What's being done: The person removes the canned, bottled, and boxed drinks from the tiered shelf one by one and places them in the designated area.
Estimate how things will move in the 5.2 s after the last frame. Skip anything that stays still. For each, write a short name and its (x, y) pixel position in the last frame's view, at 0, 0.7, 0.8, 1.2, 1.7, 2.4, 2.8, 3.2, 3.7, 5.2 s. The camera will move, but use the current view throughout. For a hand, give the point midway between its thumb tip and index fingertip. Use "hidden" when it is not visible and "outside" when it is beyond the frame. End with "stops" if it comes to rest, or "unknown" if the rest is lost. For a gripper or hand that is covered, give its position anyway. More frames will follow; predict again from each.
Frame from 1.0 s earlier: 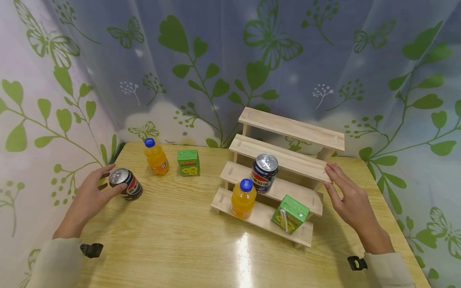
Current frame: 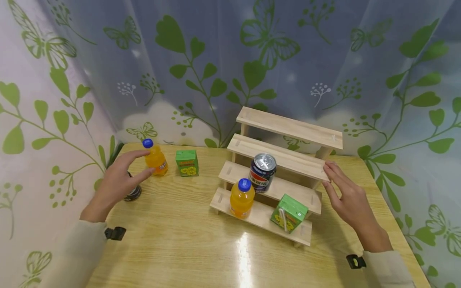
dark blue Pepsi can: (262, 172) (262, 172) (262, 172) (262, 172) (262, 172) (262, 172) (262, 172) (264, 172) (264, 172) (241, 155)
left hand: (157, 160) (198, 153) (203, 152) (223, 149) (245, 150) (266, 157) (270, 159) (271, 161) (270, 163) (248, 145)

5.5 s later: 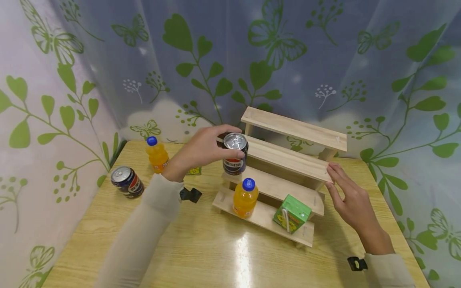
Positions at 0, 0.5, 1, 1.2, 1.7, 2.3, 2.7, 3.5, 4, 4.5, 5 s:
dark blue Pepsi can: (235, 154) (217, 151) (200, 155) (193, 158) (178, 165) (170, 171) (165, 175) (163, 179) stops
left hand: (242, 143) (223, 141) (206, 144) (199, 146) (186, 153) (176, 159) (171, 164) (169, 168) (169, 169) (169, 168) (172, 165)

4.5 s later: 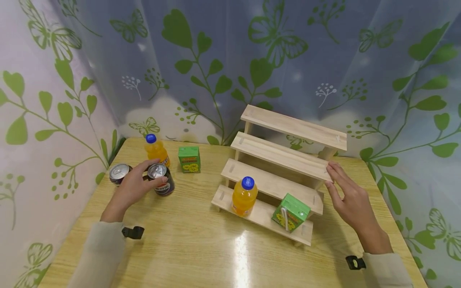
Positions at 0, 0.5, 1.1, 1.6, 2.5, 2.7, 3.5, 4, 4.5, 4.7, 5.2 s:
orange drink bottle with blue cap: (245, 197) (245, 197) (245, 197) (245, 197) (245, 197) (245, 197) (245, 196) (240, 194) (228, 187) (224, 185) (209, 177)
left hand: (168, 167) (170, 164) (188, 164) (204, 168) (233, 186) (238, 189) (247, 189) (242, 187) (230, 179) (226, 176) (210, 169)

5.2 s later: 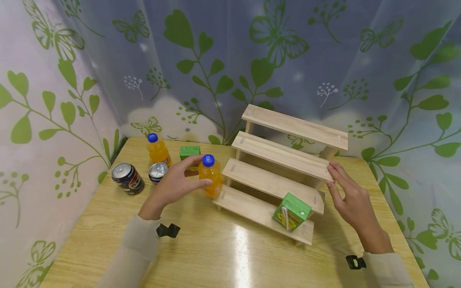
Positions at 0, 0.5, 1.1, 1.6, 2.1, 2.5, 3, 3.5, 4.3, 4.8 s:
orange drink bottle with blue cap: (210, 177) (205, 172) (203, 170) stops
left hand: (211, 168) (207, 165) (204, 162) (203, 161) (202, 162) (202, 162) (201, 159) (208, 156) (239, 165) (268, 185)

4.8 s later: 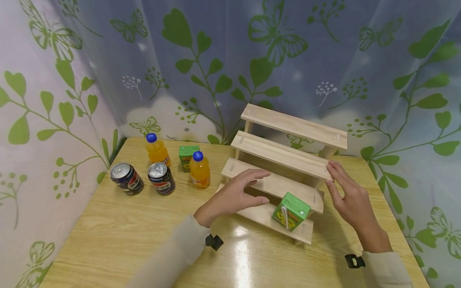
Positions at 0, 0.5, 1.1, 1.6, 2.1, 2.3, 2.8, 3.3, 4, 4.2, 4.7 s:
green drink carton with straw: (291, 211) (291, 211) (293, 211) (292, 212) (285, 208) (278, 204) (257, 195) (232, 185) (203, 183) (198, 184) (186, 189)
left hand: (267, 184) (283, 196) (289, 200) (287, 201) (280, 197) (273, 193) (254, 185) (229, 175) (200, 175) (195, 176) (183, 181)

